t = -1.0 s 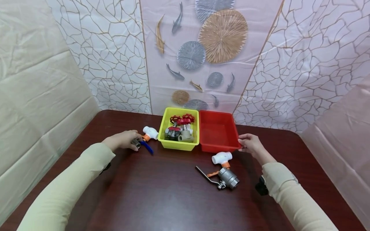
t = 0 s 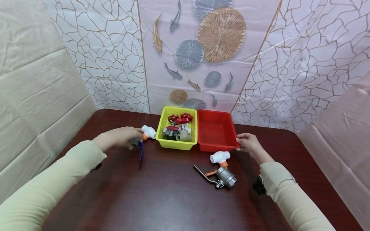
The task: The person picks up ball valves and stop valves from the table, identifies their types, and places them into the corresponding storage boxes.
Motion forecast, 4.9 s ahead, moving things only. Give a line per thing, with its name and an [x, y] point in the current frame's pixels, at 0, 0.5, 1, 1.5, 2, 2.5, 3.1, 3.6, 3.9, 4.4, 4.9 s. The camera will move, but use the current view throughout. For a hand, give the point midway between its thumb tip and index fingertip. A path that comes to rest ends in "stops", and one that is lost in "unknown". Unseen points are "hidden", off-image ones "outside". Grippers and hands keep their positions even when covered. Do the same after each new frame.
small steel valve with blue handle: [139, 146] [158, 144] [193, 139] [214, 125] [219, 121] [218, 127] [218, 137] [215, 141] stops
left hand: [141, 146] [160, 145] [192, 140] [212, 128] [217, 125] [217, 130] [216, 137] [214, 140] [213, 141] [214, 141] [216, 142]

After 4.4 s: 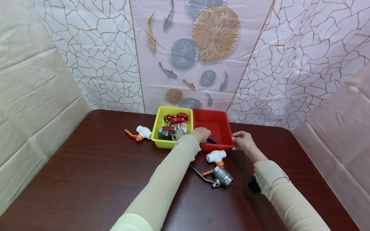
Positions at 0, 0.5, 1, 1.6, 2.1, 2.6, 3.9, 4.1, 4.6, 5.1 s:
small steel valve with blue handle: [210, 141] [210, 141] [210, 141] [201, 140] stops
left hand: [210, 140] [212, 141] [213, 141] [212, 141] [208, 144] [196, 144] [149, 147] [139, 145] [118, 144] [110, 143]
right hand: [235, 136] [235, 136] [235, 136] [235, 136] [235, 136] [235, 138] [226, 136] [219, 137] [197, 141] [165, 146]

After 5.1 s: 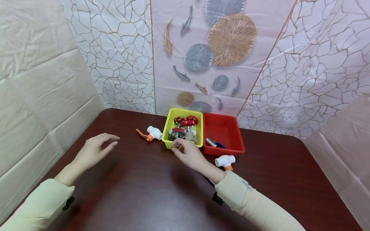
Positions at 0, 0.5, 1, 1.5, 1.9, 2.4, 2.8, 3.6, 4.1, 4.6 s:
white plastic valve with orange handle: [153, 134] [153, 134] [153, 134] [154, 133] [153, 133] [153, 132] [151, 131] [140, 130] stops
right hand: [175, 148] [156, 143] [142, 142] [143, 138] [150, 135] [150, 137] [149, 136] [139, 134] [143, 133] [144, 134]

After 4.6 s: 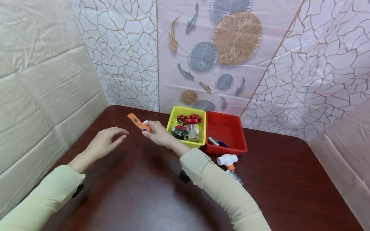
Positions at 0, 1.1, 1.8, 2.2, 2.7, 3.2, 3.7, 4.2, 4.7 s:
white plastic valve with orange handle: [146, 126] [178, 128] [208, 133] [221, 137] [230, 137] [232, 136] [230, 130] [228, 128] [225, 129]
left hand: [131, 135] [147, 130] [169, 140] [187, 142] [203, 151] [208, 148] [208, 148] unknown
right hand: [147, 130] [178, 130] [209, 134] [222, 138] [231, 140] [233, 138] [231, 132] [229, 131] [225, 132]

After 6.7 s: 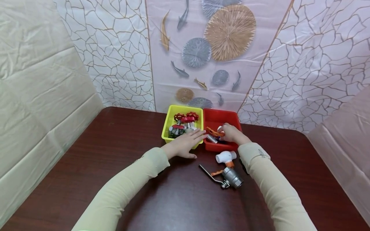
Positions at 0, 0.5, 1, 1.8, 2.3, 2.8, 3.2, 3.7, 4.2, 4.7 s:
right hand: [222, 136] [221, 135] [221, 136] [221, 136] [222, 136] [228, 133] [233, 132] [242, 128] [246, 130] [247, 134]

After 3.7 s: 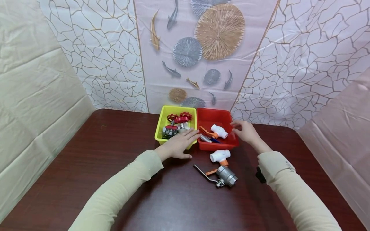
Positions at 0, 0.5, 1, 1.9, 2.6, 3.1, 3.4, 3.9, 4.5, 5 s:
large steel ball valve with metal lever: [225, 177] [225, 177] [225, 177] [225, 177] [228, 178] [229, 180] [229, 182] [228, 186] [220, 189] [216, 181]
right hand: [235, 126] [239, 128] [240, 133] [238, 134] stops

